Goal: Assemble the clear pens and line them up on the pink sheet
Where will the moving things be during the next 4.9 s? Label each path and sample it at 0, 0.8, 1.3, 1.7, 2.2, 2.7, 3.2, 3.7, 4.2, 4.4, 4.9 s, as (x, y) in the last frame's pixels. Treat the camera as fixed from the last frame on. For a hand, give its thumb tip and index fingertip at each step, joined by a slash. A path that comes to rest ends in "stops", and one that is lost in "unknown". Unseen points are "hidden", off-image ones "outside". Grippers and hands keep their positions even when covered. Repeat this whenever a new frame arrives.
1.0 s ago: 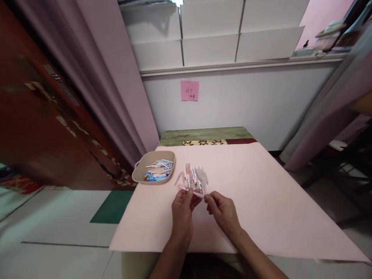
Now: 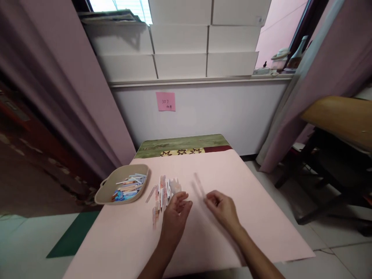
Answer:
clear pink pen: (200, 186) (225, 160) stops
clear pink pen (barrel): hidden hidden hidden (152, 192) (139, 207) (142, 204) (138, 209) (139, 209) (136, 215) (134, 214) (141, 209)
left hand: (190, 203)/(187, 197) (139, 207)/(141, 204) (148, 201)/(150, 201) (160, 196)/(156, 201) (144, 211)/(142, 217) (145, 206)/(147, 208) (144, 210)/(142, 213) (143, 214)/(142, 214) (142, 221)/(140, 222) (142, 218)/(140, 220) (147, 212)/(147, 212)
right hand: (208, 198)/(208, 199) (225, 163)/(229, 163) (181, 198)/(181, 202) (173, 213)/(173, 220) (164, 207)/(165, 209) unknown

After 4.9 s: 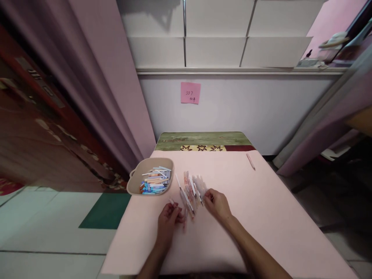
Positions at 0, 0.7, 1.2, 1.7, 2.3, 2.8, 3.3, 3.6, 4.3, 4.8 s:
clear pink pen (barrel): (174, 204) (170, 210) (170, 212) (172, 217) (163, 220) (166, 212) (185, 215) (194, 220) (199, 229) (197, 229)
clear pen grip section: hidden hidden (196, 199) (196, 216) hidden hidden (196, 216) (207, 219) (214, 224) (212, 222)
white pen refill: hidden hidden hidden hidden (194, 192) (199, 189) (212, 194) (223, 197) (220, 207) (214, 213)
left hand: (181, 208)/(179, 207) (175, 213)/(176, 212) (175, 215)/(175, 210) (182, 222)/(180, 220) (176, 215)/(171, 223) (179, 207)/(176, 211) (196, 214)/(199, 210) (209, 222)/(207, 217) (216, 232)/(214, 225) (213, 230)/(211, 223)
right hand: (208, 197)/(207, 200) (206, 200)/(204, 200) (200, 198)/(200, 201) (197, 218)/(198, 216) (195, 201)/(196, 204) (203, 199)/(202, 203) (215, 206)/(213, 201) (221, 207)/(217, 208) (219, 222)/(217, 221) (218, 222)/(214, 214)

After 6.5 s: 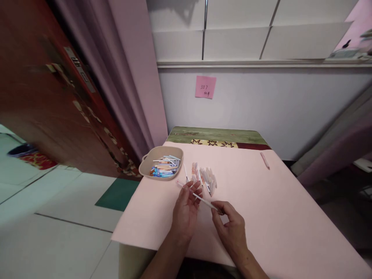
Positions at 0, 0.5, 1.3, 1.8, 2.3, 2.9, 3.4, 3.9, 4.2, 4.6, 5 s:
clear pink pen (barrel): (183, 186) (182, 189) (196, 196) (199, 197) (200, 199) (200, 199) (203, 200) (216, 190) (261, 160) (262, 156) (262, 155)
clear pen grip section: (212, 206) (211, 208) (207, 204) (209, 205) (209, 205) (209, 207) (208, 208) (220, 201) hidden hidden hidden
left hand: (188, 187)/(191, 183) (189, 189)/(190, 186) (197, 196)/(197, 194) (197, 195)/(197, 194) (198, 196)/(198, 195) (199, 197)/(200, 196) (202, 197)/(203, 197) (208, 194)/(204, 189) (185, 195)/(180, 190) stops
right hand: (216, 211)/(213, 206) (216, 213)/(212, 208) (214, 210)/(214, 214) (213, 211)/(212, 209) (213, 212)/(213, 213) (212, 214)/(213, 215) (212, 214)/(211, 219) (225, 202)/(224, 203) (266, 167)/(266, 169) (265, 163)/(266, 165) (265, 162)/(270, 160)

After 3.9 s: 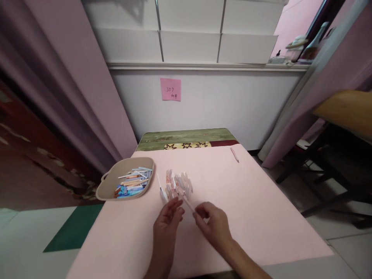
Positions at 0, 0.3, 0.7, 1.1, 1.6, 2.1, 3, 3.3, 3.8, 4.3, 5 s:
clear pink pen: (235, 155) (235, 155) (235, 155) (234, 152) (224, 165) stops
clear pink pen (barrel): (187, 201) (230, 158) (231, 153) (231, 152) (222, 165) (223, 167) (222, 167) (221, 167) (222, 167) (223, 169) (223, 169)
left hand: (179, 208)/(176, 202) (157, 214)/(152, 209) (158, 213)/(154, 209) (159, 212)/(155, 208) (160, 212)/(156, 208) (160, 214)/(157, 209) (158, 215)/(156, 210) (159, 215)/(157, 210) (159, 216)/(157, 211) (157, 217)/(156, 212) (162, 188)/(162, 191)
right hand: (199, 211)/(199, 212) (235, 164)/(236, 165) (235, 159)/(236, 161) (235, 158)/(238, 156) (226, 173)/(228, 171) (228, 177)/(230, 176) (230, 172)/(230, 173) (230, 174)/(230, 176) (225, 174)/(229, 173) (224, 172)/(230, 169) (195, 183)/(194, 185)

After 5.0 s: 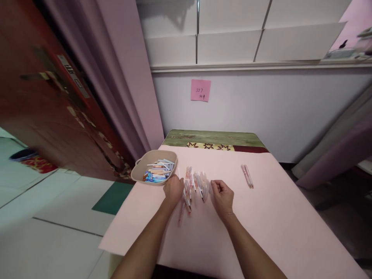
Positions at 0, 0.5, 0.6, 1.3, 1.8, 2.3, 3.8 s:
white pen refill: (179, 178) (199, 176) (203, 180) (220, 173) (218, 172) (213, 173) (195, 190)
left hand: (182, 180)/(181, 183) (196, 184)/(194, 187) (202, 191)/(200, 194) (179, 192)/(181, 192) (189, 194)/(185, 196) (184, 186)/(183, 185) (190, 186)/(188, 187)
right hand: (214, 182)/(212, 184) (207, 184)/(205, 187) (204, 188)/(203, 191) (218, 180)/(218, 181) (217, 181)/(215, 183) (213, 182)/(214, 181) (205, 194)/(202, 195)

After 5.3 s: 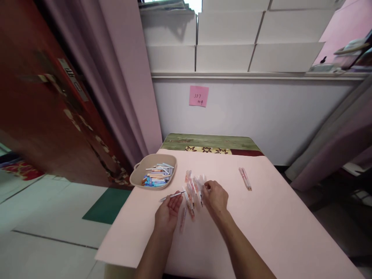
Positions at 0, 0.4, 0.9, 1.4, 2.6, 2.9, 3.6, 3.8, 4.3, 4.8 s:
clear white pen (barrel): (166, 198) (170, 195) (170, 195) (169, 195) (174, 198) (174, 198) (175, 198) (177, 199) (180, 198) (184, 196)
clear pen grip section: (205, 185) (209, 190) (204, 195) (198, 198) (191, 202) (190, 203) (192, 203) (192, 206) (195, 207) (197, 204)
left hand: (172, 197)/(173, 193) (176, 195)/(177, 192) (176, 194)/(177, 193) (176, 194)/(176, 194) (177, 196)/(177, 196) (177, 196)/(177, 197) (179, 196)/(178, 198) (180, 197)/(180, 199) (183, 197)/(183, 198) (188, 195)/(189, 196)
right hand: (206, 187)/(205, 188) (212, 188)/(211, 189) (209, 198)/(207, 194) (202, 200)/(202, 196) (196, 206)/(198, 201) (196, 207)/(198, 203) (195, 208)/(199, 203) (199, 206)/(197, 213) (195, 210)/(197, 206) (199, 207)/(199, 209)

